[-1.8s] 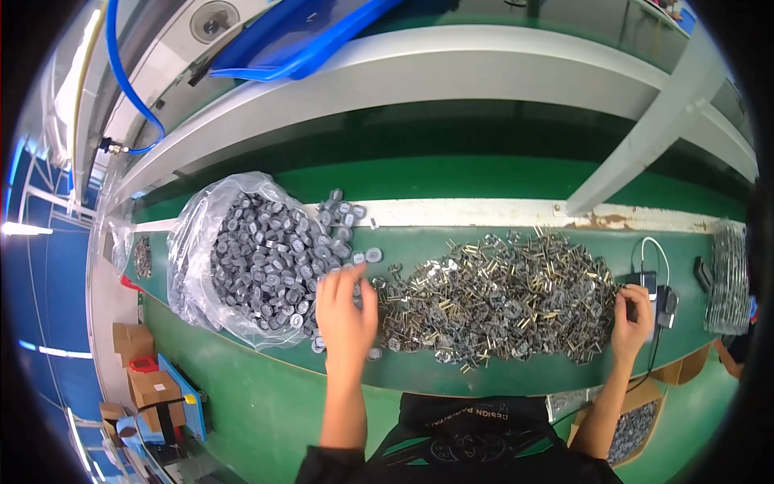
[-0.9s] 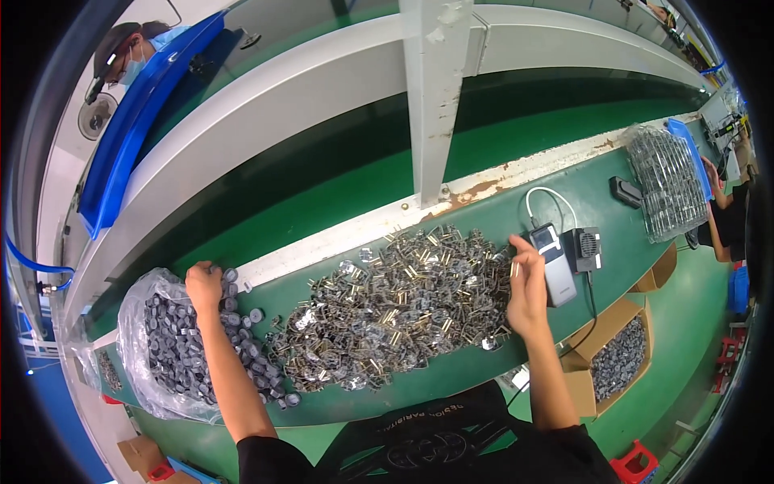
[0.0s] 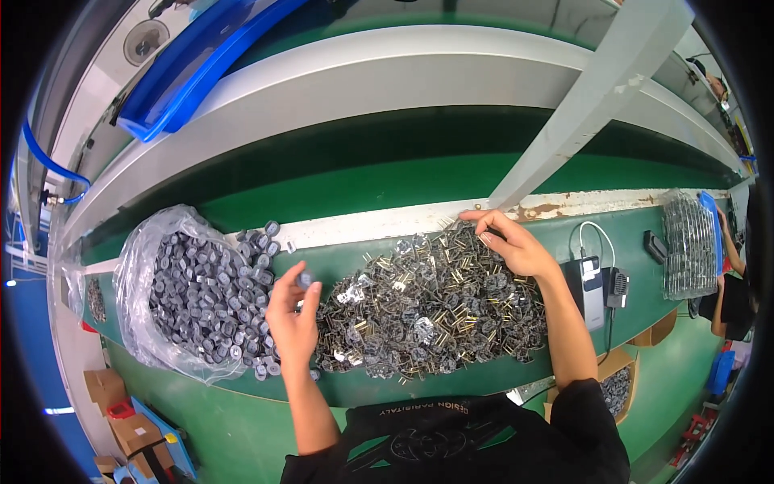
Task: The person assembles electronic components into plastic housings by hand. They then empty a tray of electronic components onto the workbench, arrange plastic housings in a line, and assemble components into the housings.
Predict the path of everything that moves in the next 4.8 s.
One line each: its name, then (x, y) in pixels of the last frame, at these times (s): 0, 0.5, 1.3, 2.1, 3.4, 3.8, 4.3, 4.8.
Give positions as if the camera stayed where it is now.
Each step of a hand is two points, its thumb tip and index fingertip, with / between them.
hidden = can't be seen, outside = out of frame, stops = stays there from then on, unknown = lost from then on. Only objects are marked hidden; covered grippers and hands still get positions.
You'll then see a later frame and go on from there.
grey plastic housing: (305, 280) (336, 250) (340, 251) (338, 248) (313, 390) (322, 362) (301, 337) (289, 251)
metal-pronged electronic component: (499, 248) (461, 223) (414, 225) (406, 225) (378, 231) (384, 229) (378, 231) (370, 238)
left hand: (315, 286)/(301, 264) (342, 259)/(333, 237) (345, 259)/(338, 239) (345, 261)/(334, 238) (317, 390)/(296, 380) (334, 366)/(315, 354) (312, 344)/(289, 329) (284, 251)/(282, 239)
right hand: (484, 239)/(481, 237) (453, 227)/(447, 227) (414, 228)/(405, 227) (402, 228)/(395, 229) (379, 227)/(378, 223) (382, 227)/(382, 224) (376, 230)/(376, 225) (369, 237)/(370, 233)

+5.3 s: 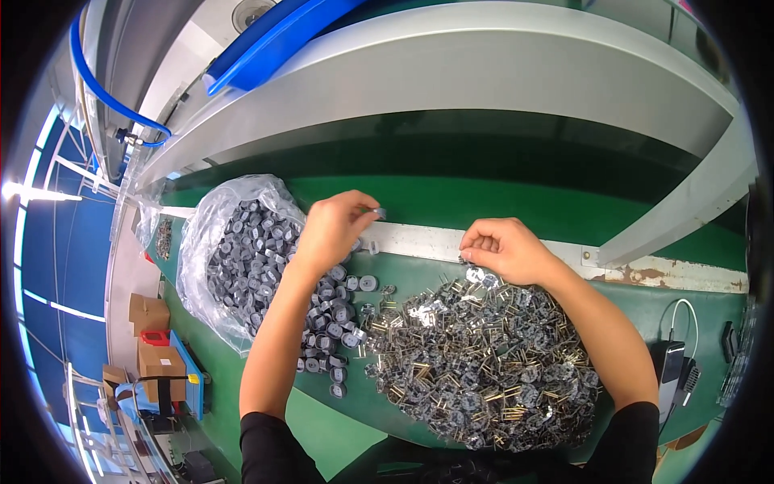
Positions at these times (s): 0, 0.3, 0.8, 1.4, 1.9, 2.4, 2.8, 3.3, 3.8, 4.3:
grey plastic housing: hidden hidden (359, 225) (358, 218) (373, 218) stops
metal-pronged electronic component: (464, 258) (465, 258) (465, 257) (466, 256) (464, 257) (461, 256) hidden hidden hidden (447, 274)
left hand: (376, 216)/(376, 208) (384, 224)/(383, 216) (352, 213)/(353, 201) (359, 222)/(358, 212) (368, 220)/(366, 210) (327, 214)/(333, 201) (313, 221)/(311, 215) (327, 210)/(325, 200) (329, 210)/(327, 202) (366, 237)/(369, 227)
right hand: (465, 255)/(467, 252) (466, 256)/(468, 253) (466, 255)/(468, 251) (467, 253)/(467, 249) (465, 255)/(465, 250) (462, 255)/(462, 250) (438, 254)/(437, 248) (441, 246)/(442, 242) (441, 251)/(442, 244) (450, 277)/(446, 268)

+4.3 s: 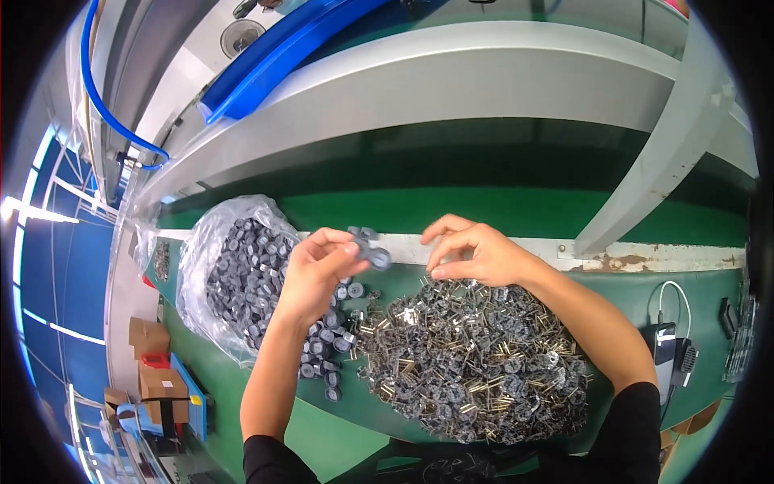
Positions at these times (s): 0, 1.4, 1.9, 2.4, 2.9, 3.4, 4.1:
grey plastic housing: (379, 258) (345, 230) stops
metal-pronged electronic component: (432, 275) (441, 252) stops
left hand: (353, 243)/(356, 234) (323, 229)/(329, 213) (319, 241)/(321, 233) (328, 238)/(332, 216) (316, 255)/(320, 243) (309, 245)/(312, 234) (309, 236)/(312, 226)
right hand: (435, 277)/(430, 269) (446, 263)/(442, 259) (443, 266)/(438, 261) stops

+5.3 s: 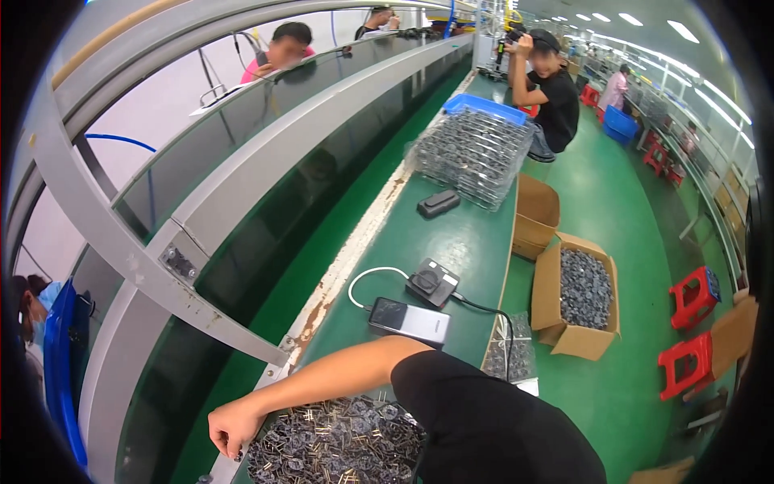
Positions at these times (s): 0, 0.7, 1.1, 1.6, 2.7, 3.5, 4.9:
left hand: outside outside outside outside (177, 457)/(173, 452) outside outside
right hand: (236, 457)/(233, 454) (234, 424)/(234, 423) stops

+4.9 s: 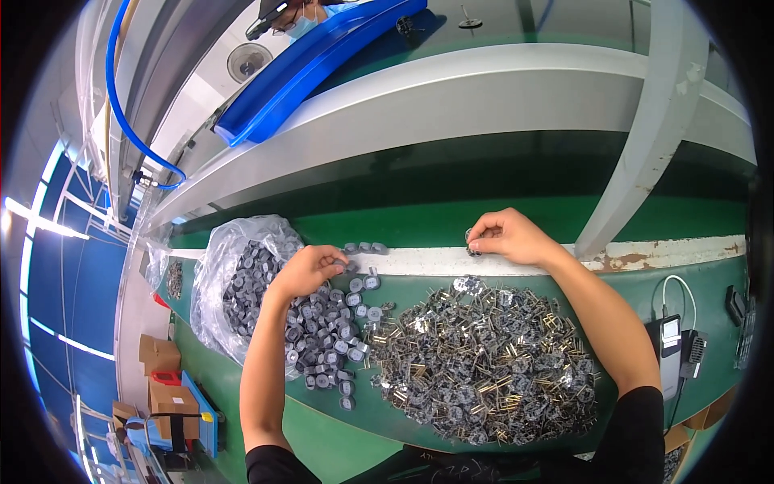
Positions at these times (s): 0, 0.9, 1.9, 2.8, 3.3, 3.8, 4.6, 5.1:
grey plastic housing: (350, 266) (383, 256) hidden (393, 254) stops
metal-pronged electronic component: (472, 241) (464, 245) (479, 237) (427, 273) (416, 280) (418, 289) (429, 269) (482, 215)
grey plastic housing: hidden hidden hidden hidden (409, 284) (415, 290) (429, 269) (482, 216)
left hand: (339, 273)/(343, 265) (373, 257)/(385, 246) (390, 259)/(396, 250) (337, 326)/(335, 313) (407, 283)/(412, 265) (407, 296)/(410, 273) (423, 279)/(419, 254) (380, 282)/(371, 267)
right hand: (472, 247)/(470, 243) (466, 249)/(464, 245) (482, 246)/(479, 241) (440, 281)/(435, 276) (426, 294)/(423, 289) (423, 287)/(419, 278) (428, 265)/(423, 264) (483, 210)/(484, 204)

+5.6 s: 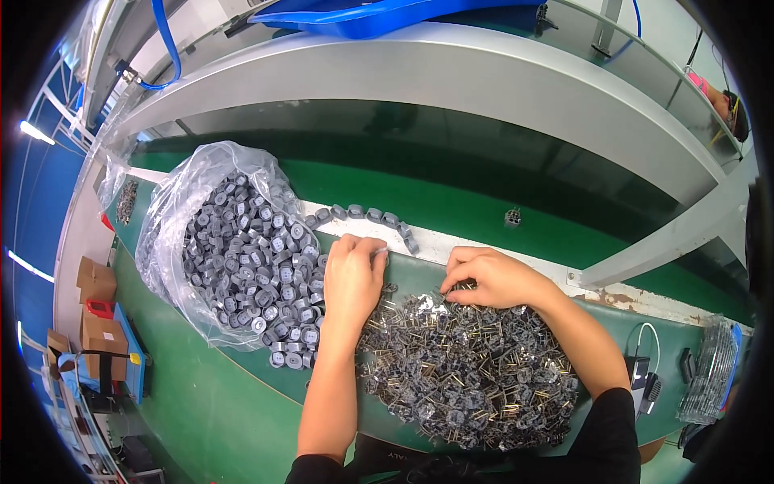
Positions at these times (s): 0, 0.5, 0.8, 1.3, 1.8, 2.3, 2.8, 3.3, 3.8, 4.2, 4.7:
metal-pronged electronic component: (445, 294) (446, 261) (458, 255) (441, 271) (447, 264) (515, 209) (552, 222) stops
grey plastic housing: hidden hidden (391, 265) (417, 281) (413, 281) (389, 267) (368, 265) (347, 263) (429, 271) (417, 262) (435, 271)
left hand: (380, 256)/(378, 244) (420, 272)/(421, 257) (387, 272)/(384, 249) (437, 285)/(434, 257) (439, 288)/(432, 258) (407, 269)/(398, 254) (377, 244)/(374, 226) (370, 257)/(368, 243) (408, 268)/(417, 254) (399, 261)/(404, 255) (419, 272)/(425, 258)
right hand: (451, 301)/(446, 290) (455, 266)/(443, 258) (456, 259)/(449, 249) (450, 272)/(447, 264) (445, 269)/(444, 261) (497, 212)/(499, 209) (436, 274)/(423, 268) (474, 244)/(474, 234) (442, 305)/(438, 296) (457, 262)/(449, 254) (449, 277)/(447, 263)

